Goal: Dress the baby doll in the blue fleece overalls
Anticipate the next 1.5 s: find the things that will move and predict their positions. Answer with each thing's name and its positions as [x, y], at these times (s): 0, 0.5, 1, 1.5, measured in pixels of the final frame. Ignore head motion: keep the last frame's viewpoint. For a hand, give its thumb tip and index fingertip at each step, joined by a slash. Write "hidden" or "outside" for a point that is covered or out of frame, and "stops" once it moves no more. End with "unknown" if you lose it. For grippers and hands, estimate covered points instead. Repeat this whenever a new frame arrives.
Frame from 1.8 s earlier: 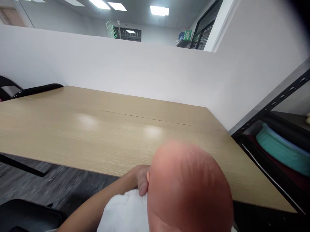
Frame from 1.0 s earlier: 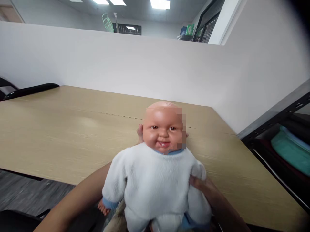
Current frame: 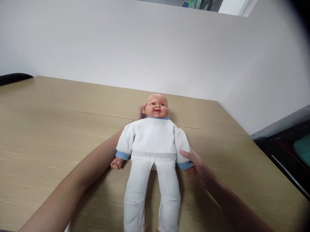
baby doll in white clothes: [154, 153] [154, 143] stops
right hand: [180, 148]/[175, 143] [176, 153]/[182, 141] stops

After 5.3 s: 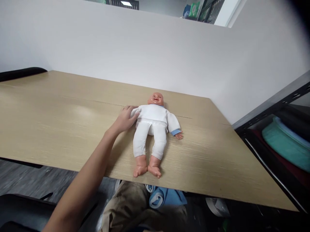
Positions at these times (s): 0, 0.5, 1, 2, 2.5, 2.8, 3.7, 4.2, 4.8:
blue fleece overalls: [166, 197] [166, 197] [166, 197] [162, 212] [154, 181] [151, 144] [160, 108] [156, 113] [154, 111]
left hand: [142, 113]/[142, 110] [147, 221]/[172, 225] outside outside [158, 180]/[153, 167] [160, 118]/[156, 117] [170, 81]/[165, 71] [166, 80]/[167, 82] [153, 69]/[161, 70]

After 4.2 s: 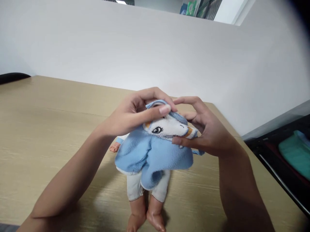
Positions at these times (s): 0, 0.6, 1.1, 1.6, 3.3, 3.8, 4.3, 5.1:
blue fleece overalls: [156, 146] [153, 138] [158, 146] [171, 144] [162, 190] [164, 192] [154, 207] [153, 165]
left hand: [172, 109]/[172, 106] [151, 87]/[162, 85] [150, 88]/[158, 93] [161, 119]/[161, 111] [144, 199]/[145, 194] [153, 203]/[156, 187] outside/[142, 221] [144, 164]/[144, 154]
right hand: [172, 145]/[172, 103] [179, 117]/[177, 120] [172, 124]/[176, 116] [186, 116]/[199, 95] outside/[151, 196] [172, 202]/[155, 177] [156, 220]/[152, 197] [157, 157]/[156, 151]

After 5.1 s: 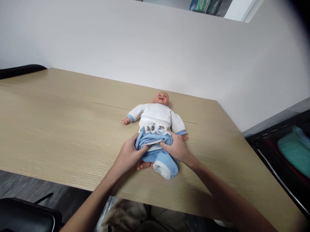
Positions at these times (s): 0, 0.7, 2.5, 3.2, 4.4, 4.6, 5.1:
blue fleece overalls: [156, 148] [150, 168] [154, 159] [159, 161] [165, 161] [162, 158] [164, 153]
left hand: [149, 144]/[149, 137] [137, 162]/[134, 151] [136, 152]/[141, 139] [161, 148]/[165, 143] [164, 162]/[165, 162] [168, 154]/[168, 155] [153, 159]/[161, 155]
right hand: [160, 141]/[160, 136] [150, 157]/[153, 158] [161, 153]/[159, 137] [169, 154]/[165, 136] [177, 147]/[170, 146] [180, 160]/[171, 158] [178, 148]/[170, 150]

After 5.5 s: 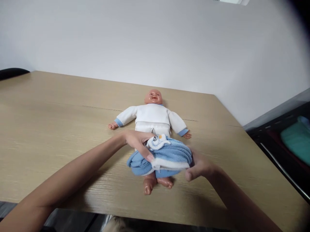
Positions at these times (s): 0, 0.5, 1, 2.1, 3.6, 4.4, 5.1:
blue fleece overalls: [161, 157] [163, 168] [163, 177] [158, 162] [152, 154] [152, 140] [151, 145]
left hand: [153, 165]/[160, 161] [167, 163]/[170, 157] [156, 176]/[165, 154] [154, 167]/[157, 157] [136, 134]/[138, 134] [143, 114]/[142, 119] unknown

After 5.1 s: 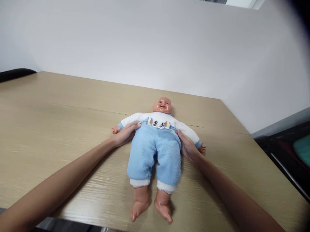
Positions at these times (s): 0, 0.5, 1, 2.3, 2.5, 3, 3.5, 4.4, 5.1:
right hand: [177, 129]/[170, 130] [177, 136]/[169, 133] [176, 137]/[172, 136] [178, 133]/[175, 129] [177, 133]/[174, 131] [176, 150]/[174, 142] [182, 135]/[175, 132] [183, 133]/[177, 131] [181, 134]/[179, 133]

